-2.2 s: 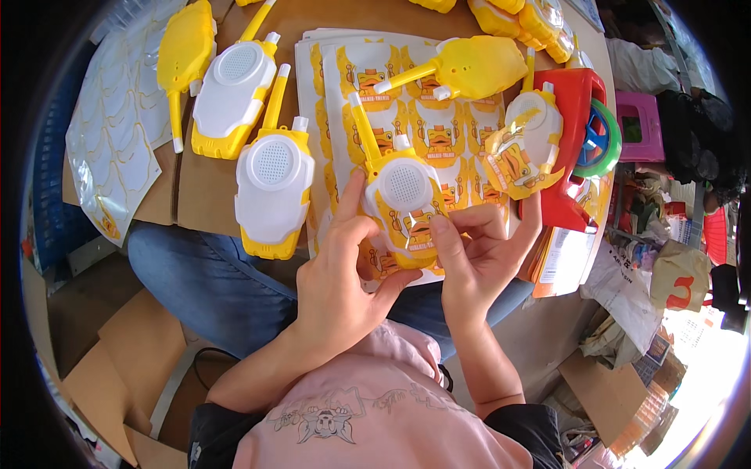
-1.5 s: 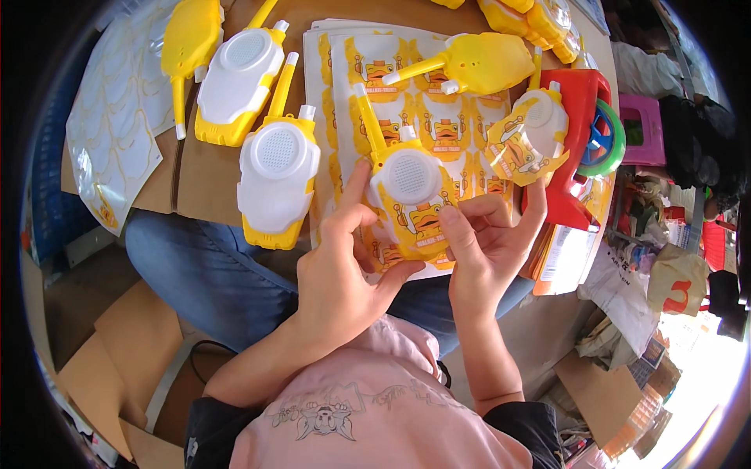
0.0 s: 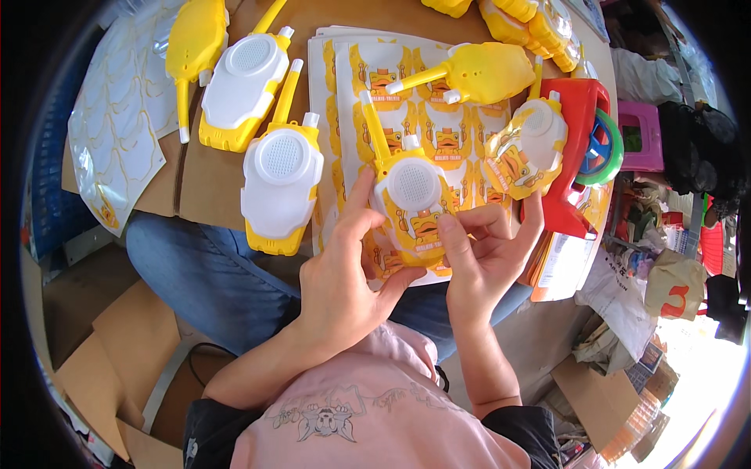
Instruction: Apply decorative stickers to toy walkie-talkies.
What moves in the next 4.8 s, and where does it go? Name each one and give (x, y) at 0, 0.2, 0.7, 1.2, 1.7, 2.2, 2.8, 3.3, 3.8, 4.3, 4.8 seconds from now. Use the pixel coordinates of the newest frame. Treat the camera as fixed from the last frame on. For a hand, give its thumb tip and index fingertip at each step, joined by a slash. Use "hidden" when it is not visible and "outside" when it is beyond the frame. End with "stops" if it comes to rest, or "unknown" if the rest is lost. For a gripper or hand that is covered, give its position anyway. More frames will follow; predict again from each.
yellow duck sticker: (512, 165) (510, 167) (510, 167) (511, 167) (515, 165) (516, 162) (514, 155) (513, 150) (519, 150) (519, 128) (501, 80)
left hand: (419, 275)/(376, 217) (420, 277)/(377, 217) (419, 276)/(381, 207) (418, 275)/(383, 201) (418, 276)/(384, 200) (416, 274)/(402, 213) (415, 271)/(408, 214) (411, 273)/(421, 218) (411, 265)/(435, 208) (405, 264)/(428, 212) (408, 261)/(429, 211)
right hand: (444, 221)/(526, 182) (443, 222)/(526, 183) (444, 222)/(522, 182) (444, 222)/(526, 183) (443, 221)/(528, 183) (443, 221)/(528, 180) (444, 215)/(524, 172) (439, 213)/(521, 165) (457, 227)/(521, 171) (440, 214)/(526, 142) (435, 165)/(502, 96)

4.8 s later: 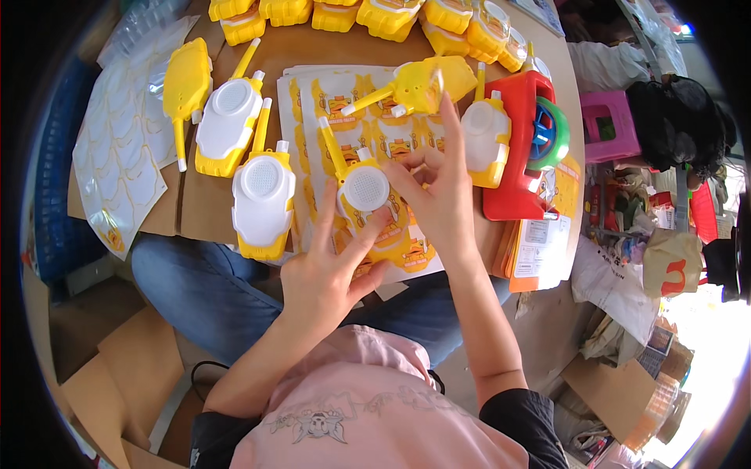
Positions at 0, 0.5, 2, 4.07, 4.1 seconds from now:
yellow and white toy walkie-talkie: (371, 204) (369, 204) (411, 192) stops
yellow and white toy walkie-talkie: (263, 202) (263, 202) (359, 226) hidden hidden
yellow duck sticker: (383, 227) (378, 227) (420, 211) stops
yellow duck sticker: (439, 89) (458, 150) (374, 248) (366, 256) (366, 256)
left hand: (380, 263)/(388, 212) (378, 260)/(382, 209) (375, 278)/(324, 196) unknown
right hand: (392, 174)/(443, 103) (399, 232)/(469, 166) (394, 251)/(400, 239) (382, 250)/(386, 241) (382, 250)/(387, 241)

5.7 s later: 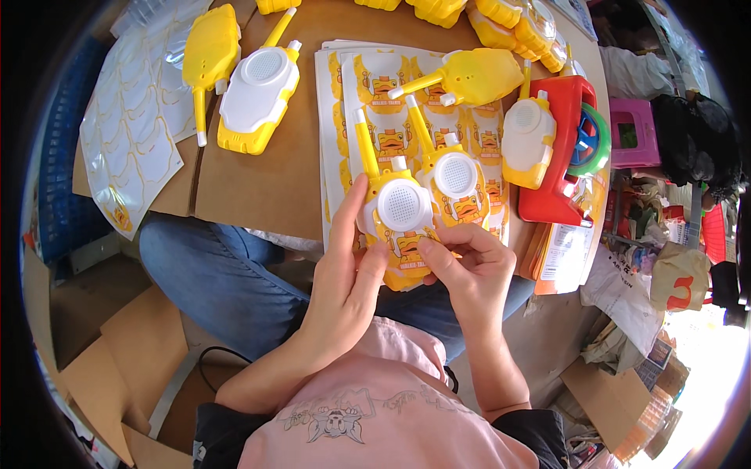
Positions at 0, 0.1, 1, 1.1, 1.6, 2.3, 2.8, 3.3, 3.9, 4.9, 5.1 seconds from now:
yellow and white toy walkie-talkie: (455, 188) (455, 188) (455, 188) (455, 188) (455, 188) (455, 188) (455, 188) (455, 188) (455, 188) (636, 94) (598, 42)
yellow and white toy walkie-talkie: (401, 226) (401, 226) (400, 228) (397, 228) (394, 229) (392, 253) (395, 263) (394, 270) (384, 306) (641, 115) (607, 50)
yellow duck sticker: (406, 250) (406, 250) (403, 250) (400, 251) (399, 258) (398, 282) (398, 290) (396, 304) (381, 338) hidden hidden
left hand: (379, 249)/(359, 183) (378, 245)/(358, 181) (376, 234)/(363, 198) (374, 232)/(360, 200) (377, 250)/(351, 205) (399, 302)/(351, 209) (408, 340)/(358, 204) (397, 329)/(355, 216) (375, 330)/(363, 253) (490, 262)/(453, 122) (387, 190)/(388, 140)
right hand: (423, 242)/(426, 236) (423, 242)/(426, 236) (420, 246)/(426, 238) (418, 247)/(424, 240) (413, 254)/(427, 242) (411, 315)/(436, 200) (439, 326)/(443, 214) (424, 305)/(442, 225) (439, 277)/(423, 265) (599, 130)/(646, 103) (583, 53)/(616, 41)

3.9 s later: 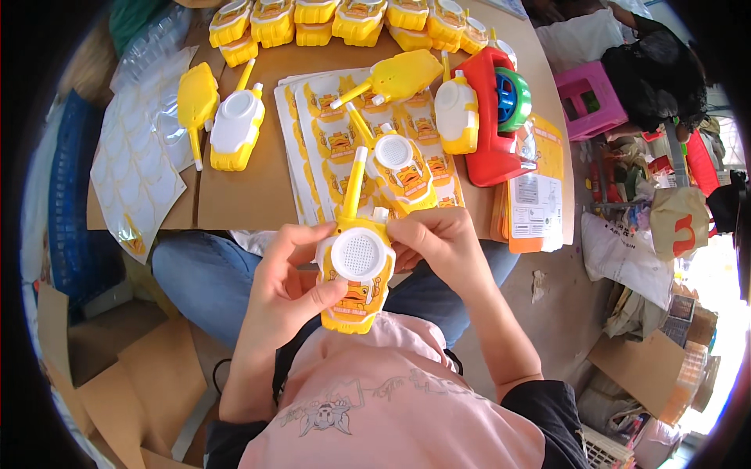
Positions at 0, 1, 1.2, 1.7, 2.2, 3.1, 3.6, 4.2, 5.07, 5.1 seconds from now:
yellow and white toy walkie-talkie: (401, 170) (516, 33) (506, 15) (445, 24) stops
yellow and white toy walkie-talkie: (356, 272) (538, 58) (518, 23) (515, 34) (513, 50) (478, 32) stops
yellow and white toy walkie-talkie: (404, 74) (404, 74) (404, 74) (404, 74) (403, 80) (315, 190) (300, 195) stops
yellow and white toy walkie-talkie: (456, 115) (456, 115) (456, 115) (456, 115) (456, 115) (413, 113) (341, 133) (349, 143) stops
left hand: (345, 286)/(327, 224) (388, 175)/(353, 104) (328, 164)/(327, 135) (319, 166)/(315, 139) (379, 109)/(380, 59) (299, 146)/(288, 134) (316, 185)/(312, 142) (380, 90)/(378, 72) (400, 67)/(393, 72) (399, 67)/(392, 73)
right hand: (390, 231)/(381, 231) (499, 81)/(545, 45) (498, 33)/(526, 10) (501, 42)/(525, 26) (507, 46)/(513, 33) (412, 137)/(412, 96) (349, 160)/(358, 122) (402, 86)/(411, 73) (412, 82)/(412, 70) (412, 83)/(411, 70)

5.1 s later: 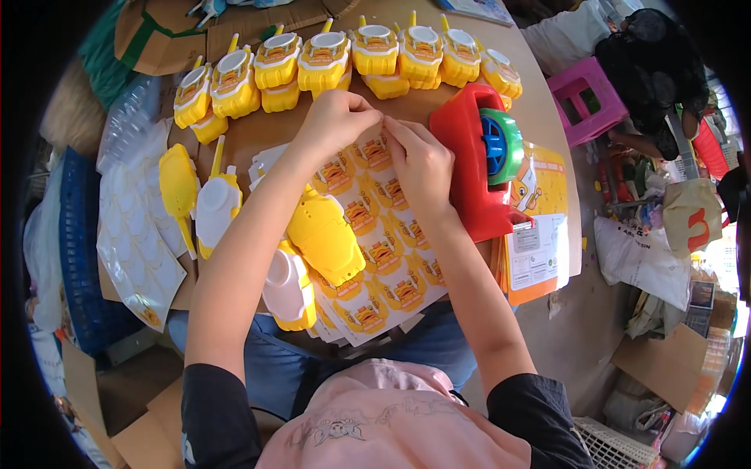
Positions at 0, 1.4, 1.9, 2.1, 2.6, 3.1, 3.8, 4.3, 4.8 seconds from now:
yellow duck sticker: (374, 152) (374, 152) (374, 152) (374, 152) (369, 161) (368, 166) (380, 169) (371, 151) (341, 145)
left hand: (376, 116)/(372, 121) (376, 119)/(370, 124) (379, 118)/(370, 121) (378, 118)/(371, 120) (378, 118)/(371, 119) (378, 117)/(371, 119) (379, 118)/(372, 121) (373, 136)/(353, 111) (271, 207)/(242, 182)
right hand: (392, 133)/(389, 119) (390, 155)/(393, 123) (378, 169)/(395, 129) (374, 183)/(384, 141) (372, 190)/(382, 132) (373, 189)/(383, 154) (376, 170)/(385, 161) (392, 137)/(388, 139) (347, 267)/(338, 186)

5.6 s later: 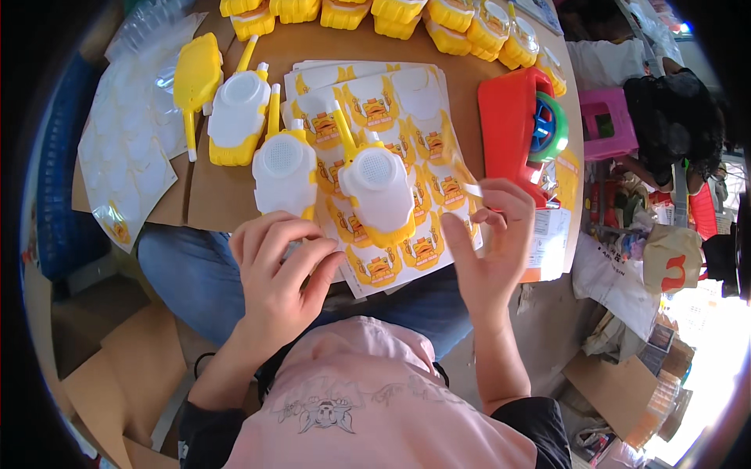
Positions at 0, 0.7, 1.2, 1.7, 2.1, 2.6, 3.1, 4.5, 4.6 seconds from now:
yellow duck sticker: (467, 188) (392, 209) stops
left hand: (336, 257)/(331, 248) (363, 281)/(369, 260) (364, 279)/(375, 251) (363, 281)/(372, 252) (341, 242)/(338, 206) (373, 257)/(341, 168) (377, 255)/(343, 168) (372, 261)/(339, 180) (373, 261)/(339, 181)
right hand: (444, 219)/(480, 197) (409, 205)/(422, 204) (410, 208)/(424, 206) (408, 212)/(421, 208) stops

